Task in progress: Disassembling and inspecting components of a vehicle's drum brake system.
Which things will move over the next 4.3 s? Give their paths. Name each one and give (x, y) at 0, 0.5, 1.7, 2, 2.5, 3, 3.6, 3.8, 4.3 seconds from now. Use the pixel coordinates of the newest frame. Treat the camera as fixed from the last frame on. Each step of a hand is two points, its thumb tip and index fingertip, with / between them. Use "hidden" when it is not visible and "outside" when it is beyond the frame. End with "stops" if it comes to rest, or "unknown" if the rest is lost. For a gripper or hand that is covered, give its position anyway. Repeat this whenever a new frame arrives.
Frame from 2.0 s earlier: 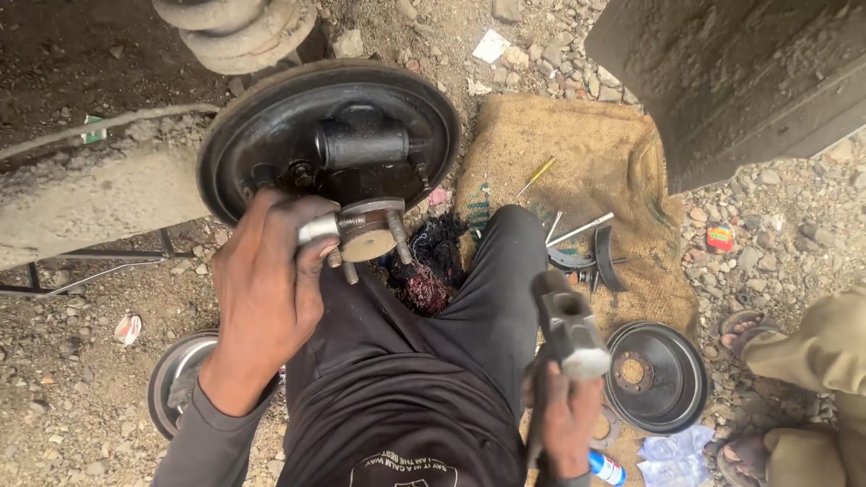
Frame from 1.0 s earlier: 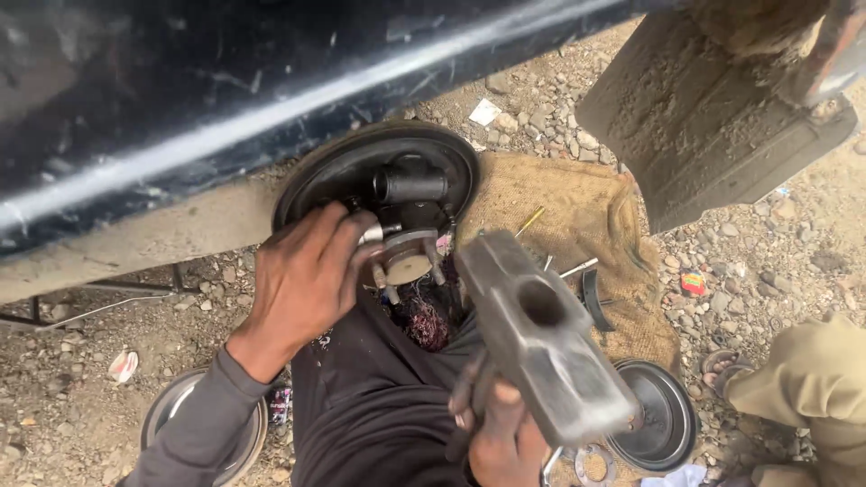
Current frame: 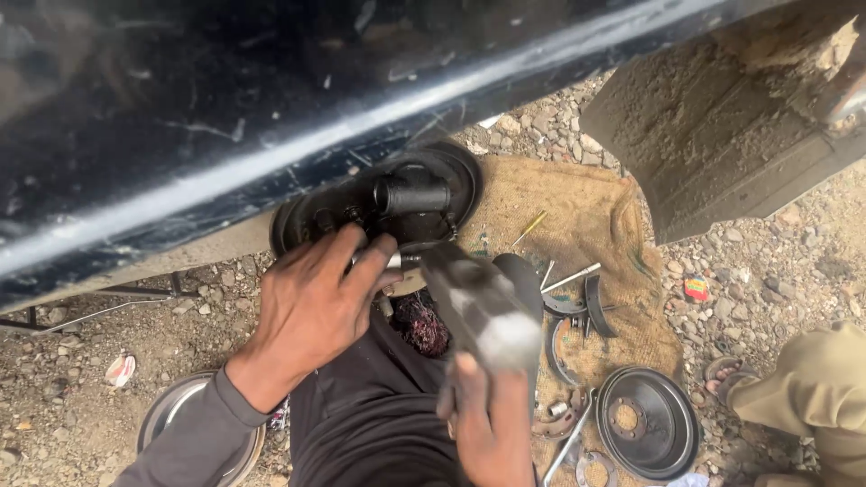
steel sledge hammer: (480, 318) (499, 295) (497, 312) (485, 290) (534, 300) (507, 310) (451, 299) (446, 285) (563, 370)
chrome socket with stuck stud: (392, 260) (390, 254) hidden hidden hidden (363, 241) (372, 228) (363, 228) (460, 442)
left hand: (390, 267)/(385, 232) (396, 268)/(383, 241) (382, 226)/(362, 243) (394, 231)/(363, 249) (394, 227)/(372, 243) (346, 190)/(328, 243) (360, 189)/(330, 214) (349, 201)/(318, 229) (500, 472)/(466, 464)
right hand: (466, 352)/(447, 374) (481, 334)/(453, 357) (487, 355)/(457, 368) (475, 326)/(456, 354) (522, 338)/(482, 365) (493, 346)/(462, 354) (442, 339)/(417, 335) (429, 317)/(415, 359) (563, 383)/(566, 398)

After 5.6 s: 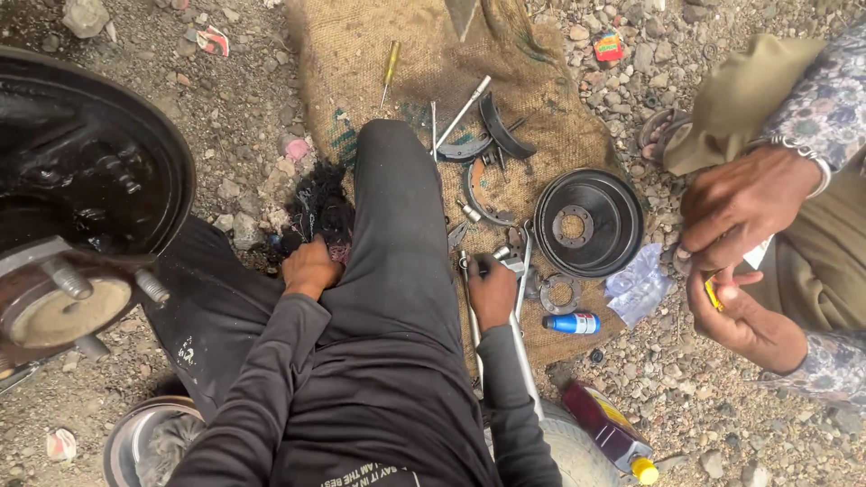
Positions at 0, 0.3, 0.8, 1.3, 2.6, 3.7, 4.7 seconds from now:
left hand: (336, 264)/(319, 243) (337, 268)/(322, 259) (333, 266)/(317, 250) (325, 257)/(309, 240) outside (157, 358)/(123, 353) (373, 326)/(378, 292)
right hand: (472, 257)/(477, 258) (463, 216)/(463, 215) (474, 215)/(480, 217) (453, 238)/(446, 245) (478, 263)/(483, 262) (468, 212)/(495, 206) (382, 322)/(374, 302)

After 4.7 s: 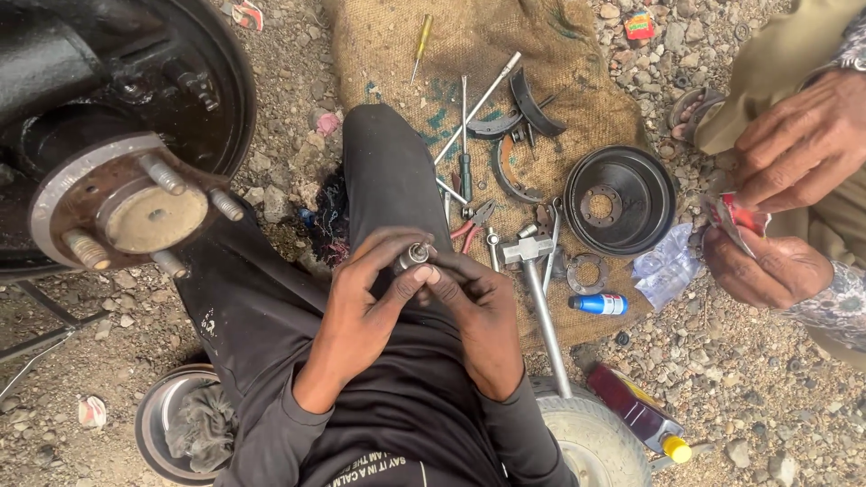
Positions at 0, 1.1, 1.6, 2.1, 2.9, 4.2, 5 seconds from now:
chrome socket with stuck stud: (415, 254) (403, 283) (389, 296) (409, 313) (470, 321) outside outside
left hand: (424, 271)/(428, 242) (404, 295)/(397, 262) (399, 303)/(386, 265) (409, 323)/(398, 284) (497, 352)/(504, 311) outside outside
right hand: (428, 275)/(418, 258) (425, 289)/(428, 269) (417, 280)/(400, 266) (409, 308)/(399, 292) (501, 328)/(478, 318) outside outside

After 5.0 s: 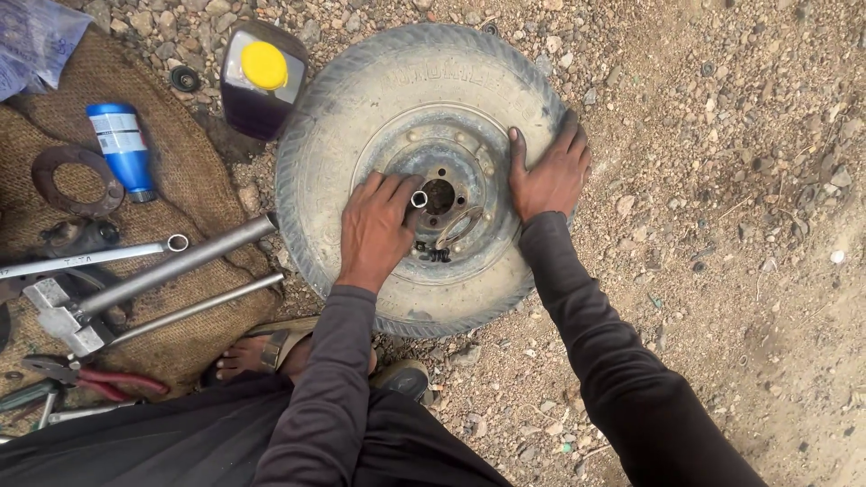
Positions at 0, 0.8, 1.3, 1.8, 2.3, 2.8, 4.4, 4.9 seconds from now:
chrome socket with stuck stud: (418, 200) (413, 181) (425, 195) (438, 177) (447, 174) (447, 178) outside outside
left hand: (416, 212)/(418, 177) (426, 200)/(410, 156) (432, 195)/(414, 184) (443, 188)/(435, 160) (443, 186)/(447, 161) (442, 190)/(443, 163) outside unknown

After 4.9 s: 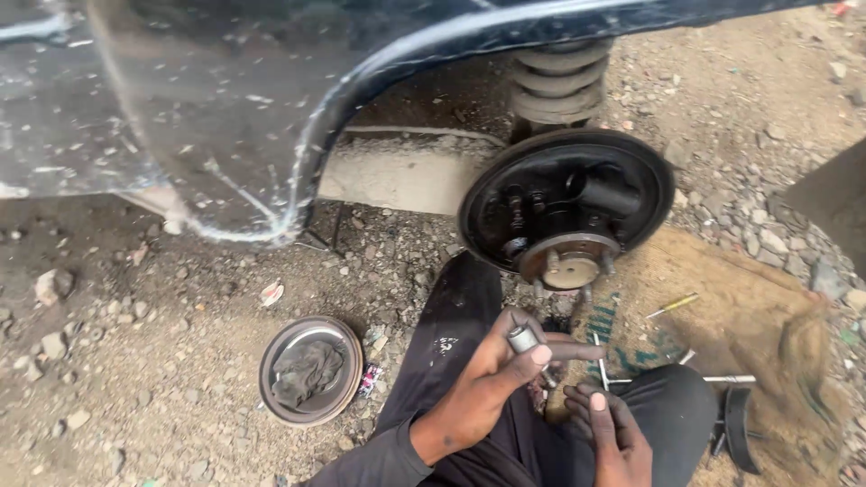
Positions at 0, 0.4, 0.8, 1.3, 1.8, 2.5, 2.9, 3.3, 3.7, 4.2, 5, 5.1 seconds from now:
chrome socket with stuck stud: (525, 342) (502, 334) (536, 353) (569, 372) (541, 332) (553, 362) (535, 355) hidden hidden hidden hidden hidden
left hand: (539, 347)/(541, 346) (496, 319)/(519, 337) (539, 349)/(548, 353) (578, 395)/(577, 367) (553, 350)/(546, 330) (568, 357)/(567, 357) (546, 340)/(550, 331) (551, 384)/(552, 366) (568, 373)/(576, 365) (559, 367)/(560, 355) (579, 383)/(609, 373) (585, 384)/(614, 372)
right hand: (601, 398)/(587, 388) (509, 374)/(529, 352) (552, 382)/(566, 371) (592, 398)/(605, 384) outside/(775, 477) outside outside outside outside outside outside outside

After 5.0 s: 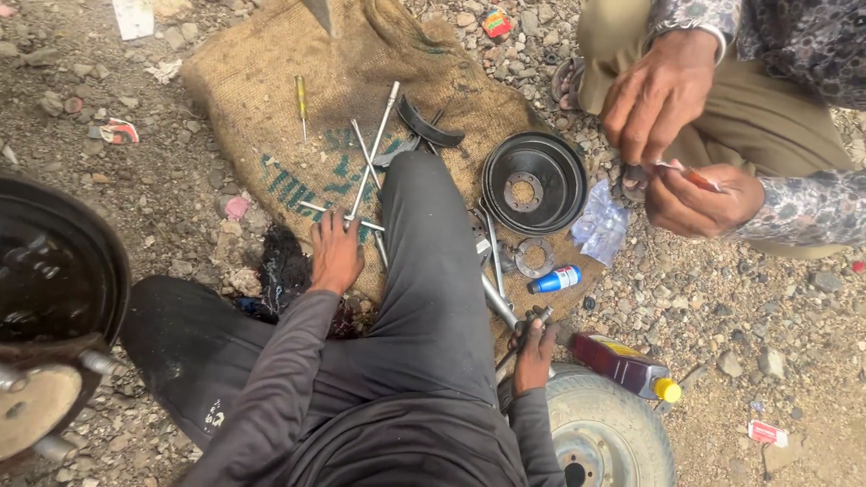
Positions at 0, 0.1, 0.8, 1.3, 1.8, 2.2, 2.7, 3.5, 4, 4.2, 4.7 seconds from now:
sliding T-handle bar: (521, 342) (527, 352) (519, 326) (268, 318) (279, 351) (306, 407) outside outside outside outside (86, 373)
chrome socket extension bar: (382, 249) (381, 250) (373, 257) (343, 331) (267, 311) (216, 366) (332, 364) (285, 409) (292, 468) (332, 444) (326, 300)
short chrome socket: hidden hidden hidden hidden hidden hidden hidden (473, 197) (321, 354) (352, 345) (254, 232)
left hand: (354, 253)/(357, 219) (355, 250)/(356, 217) (360, 265)/(376, 246) (367, 319)/(352, 315) (335, 263)/(319, 310) (336, 337)/(277, 380) (379, 387)/(352, 360) outside/(267, 398) outside/(278, 440) outside/(324, 455) (214, 384)/(15, 443)
right hand: (541, 323)/(533, 313) (546, 321)/(537, 316) (533, 298)/(517, 306) (370, 338)/(396, 310) (317, 367)/(362, 336) (454, 233)/(418, 233) (452, 221)/(457, 222) (481, 192)/(467, 184) (330, 360)/(327, 354) (349, 359)/(331, 365) (412, 296)/(306, 279)

